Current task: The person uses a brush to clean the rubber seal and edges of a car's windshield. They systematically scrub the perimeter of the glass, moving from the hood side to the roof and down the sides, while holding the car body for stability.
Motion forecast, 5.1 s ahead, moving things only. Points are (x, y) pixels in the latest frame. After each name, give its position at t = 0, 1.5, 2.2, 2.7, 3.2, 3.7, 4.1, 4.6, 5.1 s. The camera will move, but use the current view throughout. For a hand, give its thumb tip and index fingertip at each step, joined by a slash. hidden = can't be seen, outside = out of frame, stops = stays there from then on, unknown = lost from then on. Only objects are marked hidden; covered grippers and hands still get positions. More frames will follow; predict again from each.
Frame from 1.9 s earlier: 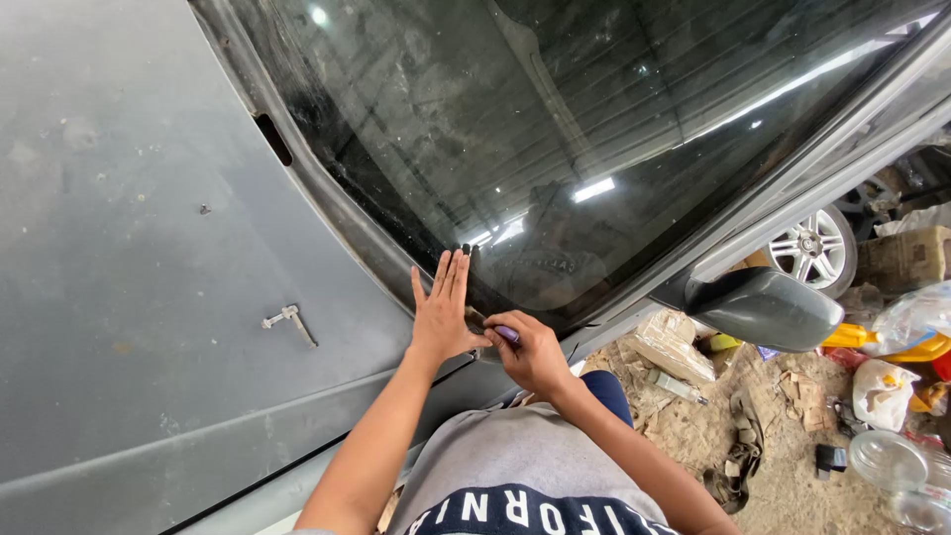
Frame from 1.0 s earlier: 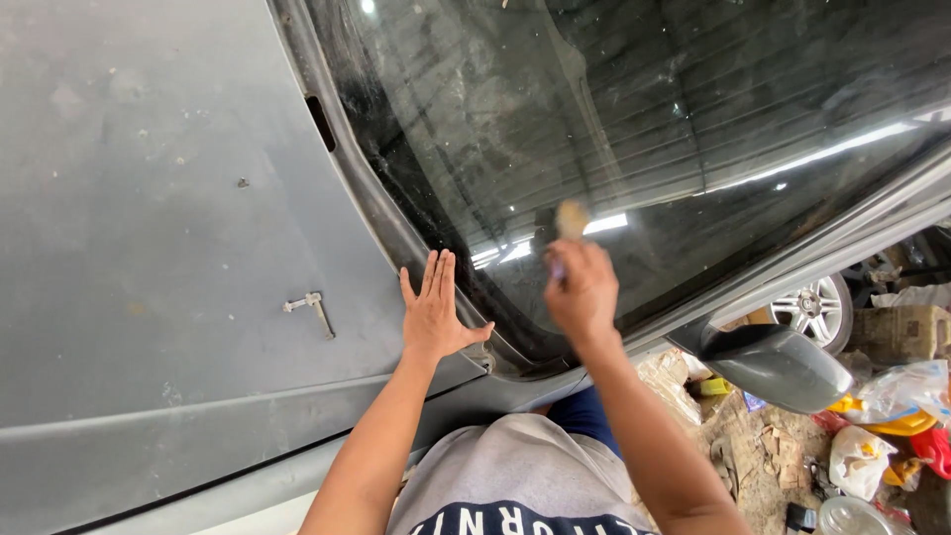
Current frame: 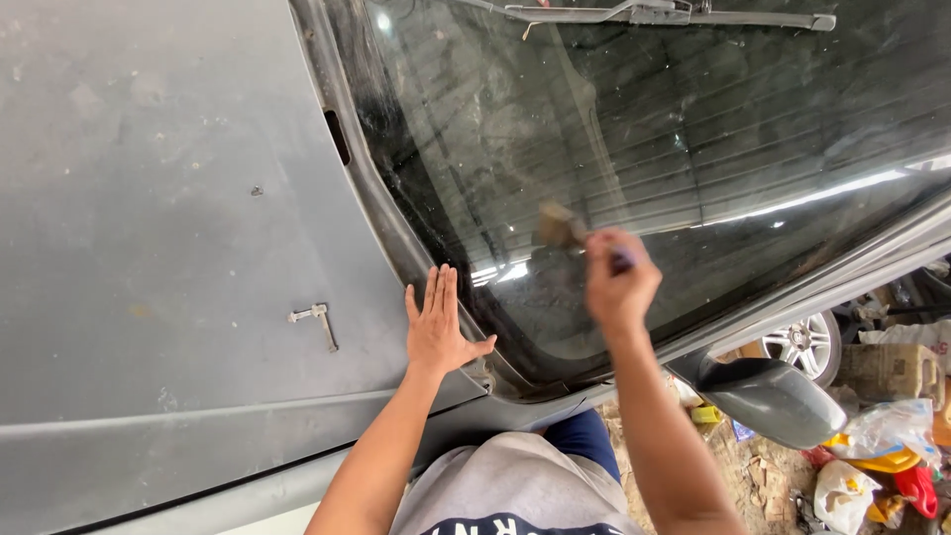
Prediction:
paintbrush with purple-tipped handle: (582, 239) (584, 217) (521, 241) (579, 205) (621, 174) (606, 177) (490, 224) (467, 226) (461, 203)
left hand: (492, 343)/(454, 270) (513, 313)/(453, 234) (513, 312)/(445, 238) stops
right hand: (596, 240)/(591, 244) (600, 229)/(595, 230) (532, 249)/(539, 253) (591, 213)/(591, 216) (632, 188)/(636, 188) (619, 189)/(623, 188) (498, 226)/(500, 223) (470, 231)/(472, 227) (468, 204)/(471, 204)

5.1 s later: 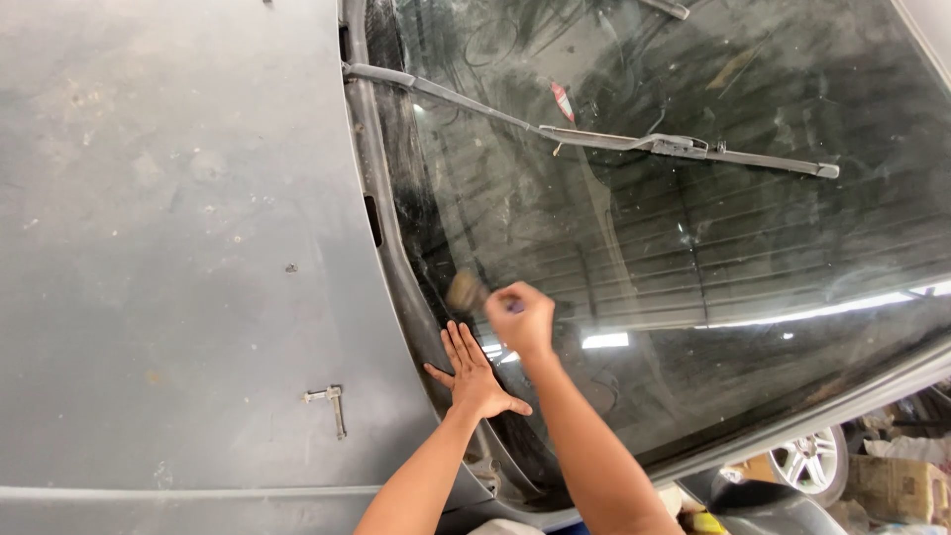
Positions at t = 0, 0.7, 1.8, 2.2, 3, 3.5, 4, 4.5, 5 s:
paintbrush with purple-tipped handle: (484, 297) (497, 287) (494, 270) (536, 246) (523, 250) (486, 263) (469, 267) (451, 278) (460, 245)
left hand: (531, 414)/(461, 327) (534, 414)/(463, 326) (536, 412)/(463, 327) (511, 329)/(464, 294) (505, 321)/(460, 292) (504, 320)/(456, 294) (508, 332)/(457, 293) stops
right hand: (492, 299)/(494, 300) (504, 288)/(504, 288) (504, 271)/(505, 271) (539, 248)/(541, 254) (527, 252)/(528, 253) (490, 265)/(490, 265) (469, 265)/(477, 275) (451, 275)/(461, 285) (460, 247)/(461, 254)

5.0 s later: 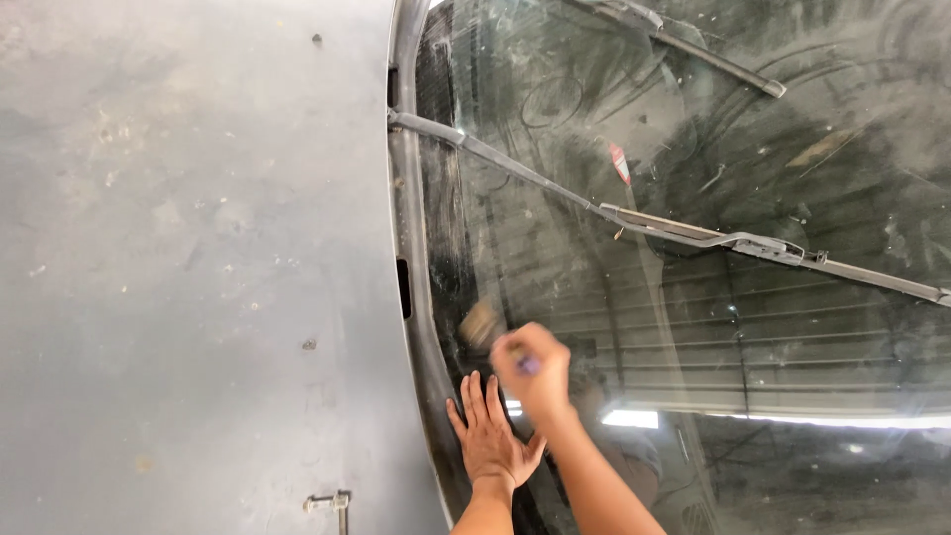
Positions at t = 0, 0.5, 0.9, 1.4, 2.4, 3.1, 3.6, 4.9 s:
paintbrush with purple-tipped handle: (499, 340) (546, 303) (623, 280) (629, 277) (620, 275) (628, 250) (623, 252) (497, 235)
left hand: (544, 431)/(490, 380) (543, 418)/(492, 377) (543, 417)/(492, 377) (545, 419)/(494, 378) (546, 419)/(493, 376) (513, 354)/(472, 310) (496, 332)/(451, 299) (497, 331)/(440, 290)
right hand: (500, 342)/(500, 352) (545, 308)/(544, 317) (629, 278)/(627, 290) (635, 277)/(635, 286) (636, 276)/(638, 284) (636, 257)/(643, 258) (629, 256)/(637, 261) (508, 231)/(510, 236)

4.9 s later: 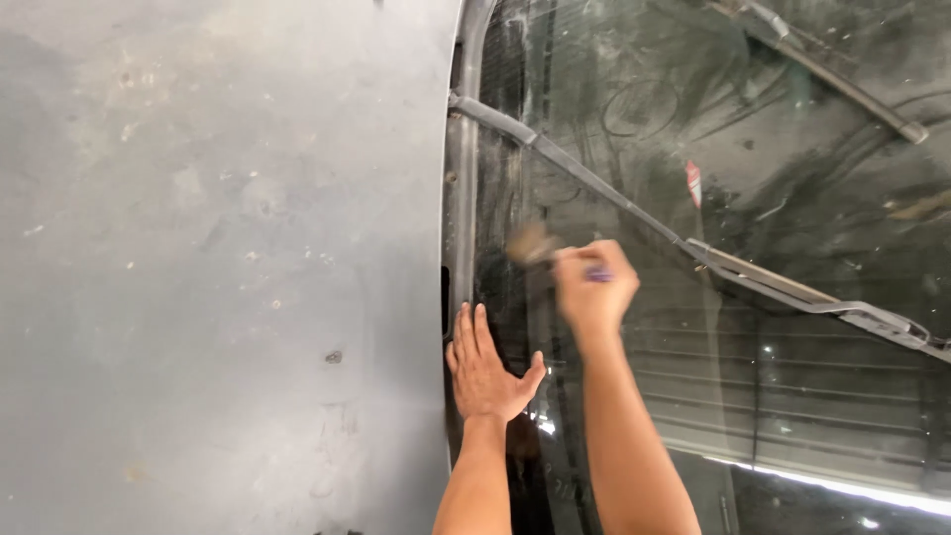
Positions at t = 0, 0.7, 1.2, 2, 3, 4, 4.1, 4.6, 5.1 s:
paintbrush with purple-tipped handle: (556, 256) (526, 293) (521, 194) (523, 185) (519, 208) (526, 294) (566, 246) (527, 289) (524, 299)
left hand: (537, 362)/(480, 308) (540, 360)/(483, 306) (544, 357)/(485, 303) (545, 360)/(486, 303) (546, 357)/(479, 301) (550, 354)/(481, 304) (551, 357)/(485, 303) (558, 363)/(484, 303) (471, 394)/(471, 353)
right hand: (570, 253)/(572, 259) (532, 282)/(537, 284) (527, 186)/(531, 187) (525, 176)/(530, 175) (517, 179)/(531, 183) (517, 273)/(532, 273) (563, 229)/(577, 225) (533, 294)/(530, 282) (539, 311)/(533, 305)

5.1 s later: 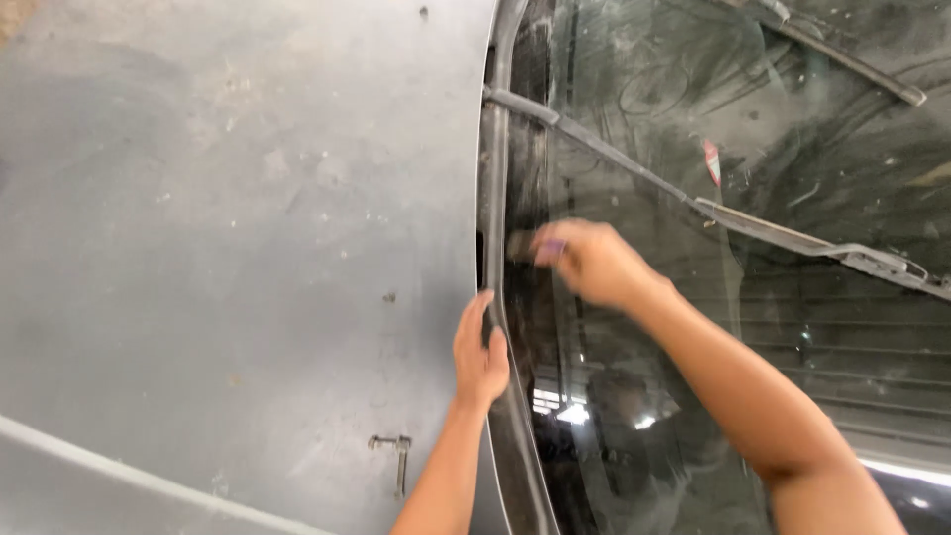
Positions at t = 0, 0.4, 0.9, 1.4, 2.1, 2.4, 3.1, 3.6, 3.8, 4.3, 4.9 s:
paintbrush with purple-tipped handle: (535, 248) (534, 387) (538, 421) (543, 407) (588, 242) (589, 438) (612, 357) (618, 457) (659, 235) (691, 270) (751, 333)
left hand: (490, 331)/(490, 296) (488, 297)/(495, 273) (493, 295)/(502, 273) (497, 294)/(503, 273) (529, 294)/(531, 283) (527, 300)/(530, 287) (551, 302)/(554, 288) (574, 315)/(584, 295) (569, 316)/(582, 298) (585, 344)/(593, 320) (568, 405)/(577, 385)
right hand: (547, 258)/(543, 253) (535, 391)/(521, 391) (537, 436)/(540, 426) (539, 428)/(540, 422) (600, 264)/(592, 254) (617, 431)/(604, 433) (626, 381)/(619, 378) (639, 459)/(621, 459) (658, 253)/(656, 241) (692, 298)/(686, 280) (745, 367)/(745, 354)

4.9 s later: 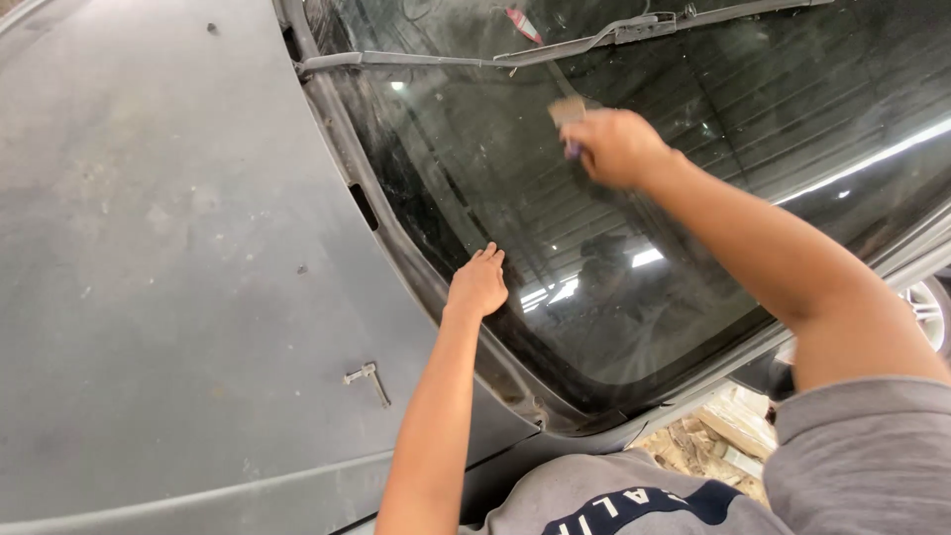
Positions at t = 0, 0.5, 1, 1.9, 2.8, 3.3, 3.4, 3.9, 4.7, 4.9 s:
paintbrush with purple-tipped handle: (571, 128) (613, 184) (725, 266) (656, 403) (587, 407) (595, 401) (573, 387) (583, 399) (589, 399) (566, 382)
left hand: (496, 271)/(500, 254) (529, 321)/(530, 302) (534, 352)/(524, 377) (530, 405)/(514, 389) (534, 425)/(499, 378) (530, 426)/(480, 357) (532, 425)/(473, 357) (514, 417)/(461, 354) (504, 415)/(463, 358) (488, 400)/(465, 358)
right hand: (583, 157)/(574, 146) (622, 206)/(613, 195) (713, 284)/(715, 267) (660, 413)/(658, 415) (571, 414)/(568, 405) (584, 408)/(583, 402) (572, 394)/(569, 388) (580, 408)/(574, 402) (579, 404)/(582, 402) (560, 381)/(560, 377)

